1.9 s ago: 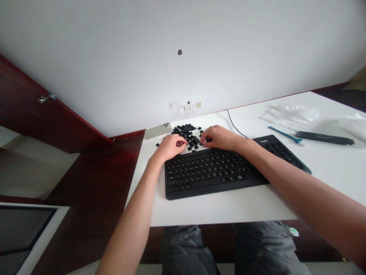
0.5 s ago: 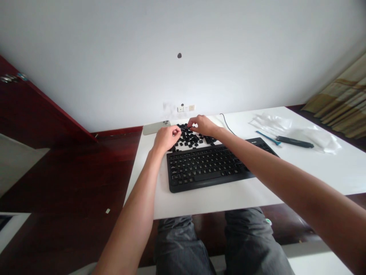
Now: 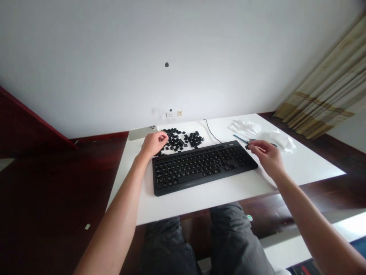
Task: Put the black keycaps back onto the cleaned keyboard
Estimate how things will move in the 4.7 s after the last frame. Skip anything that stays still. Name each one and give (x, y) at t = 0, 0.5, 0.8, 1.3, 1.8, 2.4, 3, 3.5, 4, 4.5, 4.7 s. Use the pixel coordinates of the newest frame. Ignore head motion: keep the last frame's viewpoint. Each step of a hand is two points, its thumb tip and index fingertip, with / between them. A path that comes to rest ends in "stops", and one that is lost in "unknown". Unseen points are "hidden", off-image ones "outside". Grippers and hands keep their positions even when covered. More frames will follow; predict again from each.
black keycap: (247, 147) (258, 151) (258, 151) (258, 151) (258, 151) (258, 151) (258, 151) (258, 151) (258, 151) (258, 151) hidden
right hand: (246, 146)/(247, 145) (253, 148)/(253, 147) (249, 150)/(249, 148) (245, 152)/(243, 152) (244, 153)/(243, 154) (254, 147)/(248, 150) (253, 153)/(243, 152) (255, 146)/(248, 142) (235, 130)/(228, 129) (248, 137)/(245, 139) (246, 150)/(244, 153)

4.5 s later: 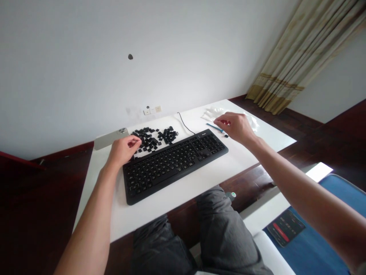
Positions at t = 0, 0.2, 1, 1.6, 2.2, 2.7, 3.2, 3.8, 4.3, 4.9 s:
right hand: (215, 124)/(214, 127) (216, 138)/(216, 140) (218, 139)/(216, 141) (218, 141)/(212, 138) (219, 139)/(215, 136) (218, 139)/(217, 139) (218, 140)/(215, 139) (217, 141)/(215, 138) (217, 141)/(215, 141) (216, 115)/(211, 116)

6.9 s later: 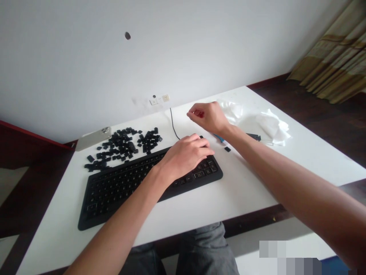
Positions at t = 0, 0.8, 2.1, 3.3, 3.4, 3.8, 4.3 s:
left hand: (205, 155)/(212, 155) (203, 172)/(202, 172) (198, 175)/(203, 176) (198, 178)/(198, 182) (198, 178)/(199, 181) (199, 181)/(202, 176) (214, 135)/(211, 134)
right hand: (191, 114)/(191, 118) (190, 115)/(190, 117) (187, 123)/(188, 125) (186, 126)/(188, 128) (186, 125)/(188, 128) (189, 123)/(190, 126) (195, 122)/(194, 124)

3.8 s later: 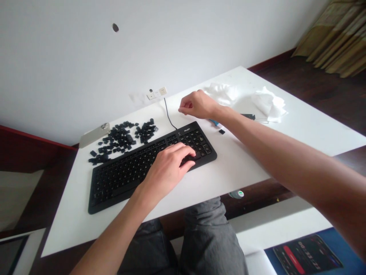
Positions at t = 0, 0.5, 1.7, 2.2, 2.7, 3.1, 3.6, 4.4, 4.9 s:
left hand: (194, 163)/(196, 158) (204, 118)/(203, 117) (197, 149)/(197, 149) (195, 159)/(198, 157) (196, 169)/(201, 160) (195, 173)/(200, 161) (120, 164)/(125, 159) (86, 139)/(80, 152) (91, 140)/(88, 153)
right hand: (182, 110)/(183, 113) (188, 109)/(187, 111) (185, 106)/(185, 110) (185, 106)/(185, 110) (183, 109)/(184, 113) (183, 110)/(185, 114) (185, 105)/(186, 108) (151, 108)/(154, 110) (130, 135)/(130, 137)

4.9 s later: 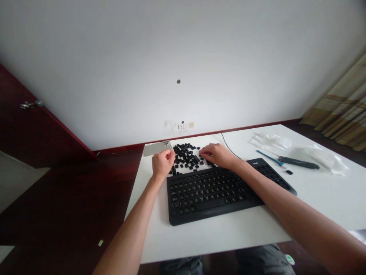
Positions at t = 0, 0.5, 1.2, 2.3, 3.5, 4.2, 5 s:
left hand: (173, 151)/(167, 161) (174, 151)/(169, 162) (187, 156)/(184, 151) (178, 149)/(177, 150) (160, 147)/(164, 151) stops
right hand: (202, 155)/(199, 156) (201, 161)/(199, 163) (206, 147)/(209, 146) (198, 159)/(193, 157) (249, 184)/(242, 183) stops

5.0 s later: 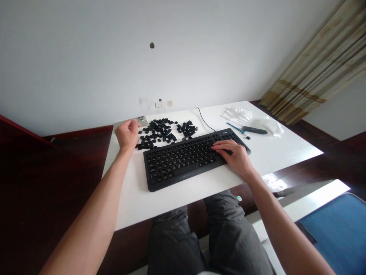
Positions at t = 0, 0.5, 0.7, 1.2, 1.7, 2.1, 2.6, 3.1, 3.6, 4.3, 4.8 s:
left hand: (135, 122)/(141, 127) (135, 122)/(141, 127) (136, 122)/(141, 127) (137, 122)/(142, 128) (137, 123)/(142, 128) (141, 123)/(145, 129) (141, 122)/(145, 129) (139, 122)/(143, 130) (141, 122)/(144, 130) (142, 123)/(146, 131) (144, 123)/(147, 131)
right hand: (217, 149)/(212, 150) (217, 149)/(212, 150) (218, 149)/(211, 150) (218, 149)/(211, 150) (221, 150)/(212, 151) (221, 152)/(212, 151) (220, 140)/(216, 140) (188, 134)/(186, 124) (215, 150)/(209, 147) (216, 154)/(209, 152) (190, 135)/(189, 137)

